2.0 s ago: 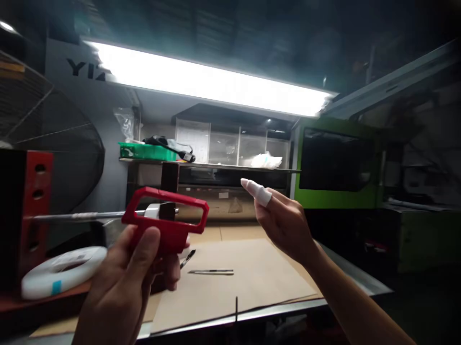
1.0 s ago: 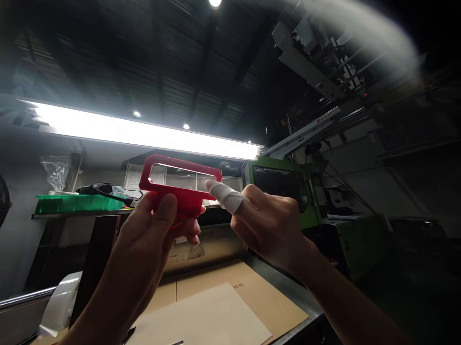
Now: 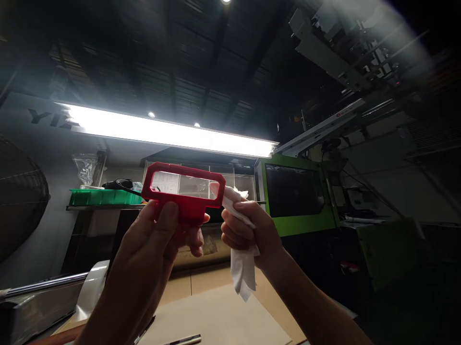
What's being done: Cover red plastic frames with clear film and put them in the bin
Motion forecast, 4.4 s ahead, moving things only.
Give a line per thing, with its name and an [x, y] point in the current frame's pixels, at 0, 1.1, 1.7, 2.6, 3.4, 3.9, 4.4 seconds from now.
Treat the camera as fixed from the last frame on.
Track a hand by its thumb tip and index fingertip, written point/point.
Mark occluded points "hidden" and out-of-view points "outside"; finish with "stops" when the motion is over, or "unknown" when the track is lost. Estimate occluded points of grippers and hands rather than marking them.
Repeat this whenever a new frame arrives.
red plastic frame: [183, 194] [184, 198] [176, 195] [175, 202] [165, 205] [159, 285] hidden
white wiping cloth: [242, 249] [232, 243] [228, 248] [220, 259] [230, 219] [234, 269] [133, 322]
left hand: [180, 202]/[193, 207] [180, 208]/[190, 211] [175, 204]/[185, 210] [171, 213]/[182, 219] [160, 218]/[171, 222] [136, 304]/[144, 299] unknown
right hand: [233, 208]/[228, 210] [225, 208]/[210, 208] [227, 211]/[218, 213] [222, 214]/[211, 210] [224, 230]/[211, 204] [233, 254]/[228, 281] [123, 332]/[114, 334]

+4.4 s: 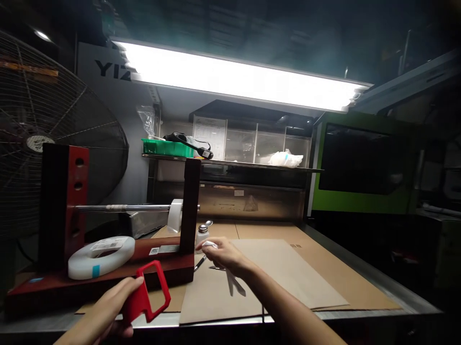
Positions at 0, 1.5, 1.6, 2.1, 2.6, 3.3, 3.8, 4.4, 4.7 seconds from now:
white wiping cloth: [210, 246] [193, 288] [193, 288] [194, 287] [191, 270] [204, 260] [234, 258] hidden hidden
slim metal utility knife: [234, 268] [234, 268] [234, 268] [234, 268] [234, 268] [234, 268] [228, 266] [189, 233] [187, 235]
right hand: [204, 251]/[198, 250] [178, 270]/[182, 271] [178, 271]/[181, 272] [179, 272]/[182, 274] [178, 275]/[182, 275] [201, 263]/[197, 255] [228, 264]/[232, 263] [194, 233]/[193, 235] [195, 234]/[192, 237]

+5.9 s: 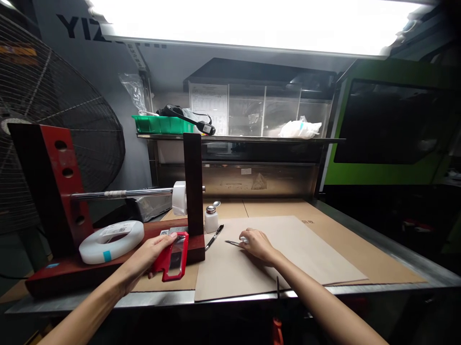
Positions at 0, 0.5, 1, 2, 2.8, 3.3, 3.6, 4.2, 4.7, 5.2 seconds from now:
red plastic frame: [172, 256] [178, 266] [170, 257] [167, 232] [169, 229] [173, 232] stops
white wiping cloth: [244, 240] [218, 236] [202, 246] [200, 236] [199, 251] [198, 261] [199, 247] [200, 241] [185, 247] [222, 246]
slim metal utility knife: [238, 244] [248, 247] stops
left hand: [180, 232]/[179, 245] [181, 238]/[177, 257] [166, 238]/[167, 239] [160, 220]/[161, 218] [161, 220]/[162, 217] [169, 215]/[166, 222] [177, 221]/[166, 221] [178, 223]/[165, 222] [175, 221]/[165, 221] [164, 219]/[163, 221]
right hand: [241, 243]/[240, 242] [198, 239]/[202, 246] [184, 260]/[188, 259] [179, 221]/[184, 224] unknown

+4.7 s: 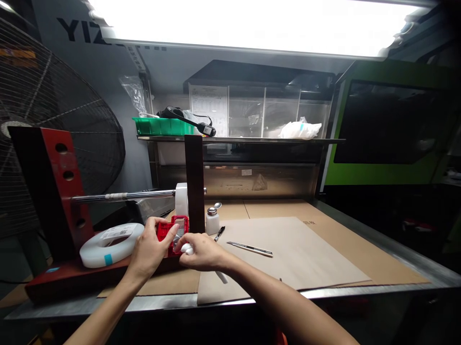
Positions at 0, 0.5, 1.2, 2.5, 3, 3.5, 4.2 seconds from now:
red plastic frame: [175, 235] [175, 235] [173, 234] [171, 237] [167, 242] [179, 240] [190, 245]
white wiping cloth: [187, 249] [225, 248] [252, 242] [232, 215] [244, 237] [233, 247] [206, 271]
slim metal utility knife: [250, 248] [250, 248] [247, 248] [192, 213] [234, 238] [241, 243] [257, 253]
left hand: [177, 223]/[167, 224] [166, 222]/[165, 224] [177, 219]/[167, 226] [177, 220]/[169, 228] [172, 223]/[166, 232] [172, 218]/[175, 227] [183, 220]/[181, 231]
right hand: [182, 260]/[175, 255] [188, 256]/[178, 223] [247, 246]/[250, 243] [205, 213]/[201, 217] [242, 241]/[239, 239] [233, 244]/[218, 234] [202, 282]/[187, 270]

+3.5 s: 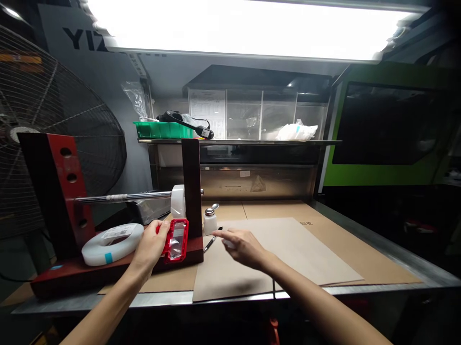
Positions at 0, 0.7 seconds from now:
red plastic frame: [175, 240] [185, 244]
white wiping cloth: [228, 246] [199, 269]
slim metal utility knife: [235, 242] [248, 252]
right hand: [228, 244]/[214, 234] [195, 279]/[181, 267]

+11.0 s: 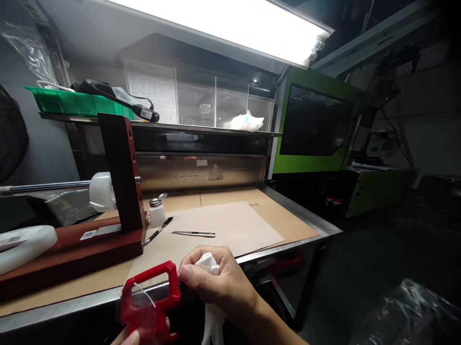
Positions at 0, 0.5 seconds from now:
right hand: [178, 271]/[182, 280] [191, 267]/[194, 278]

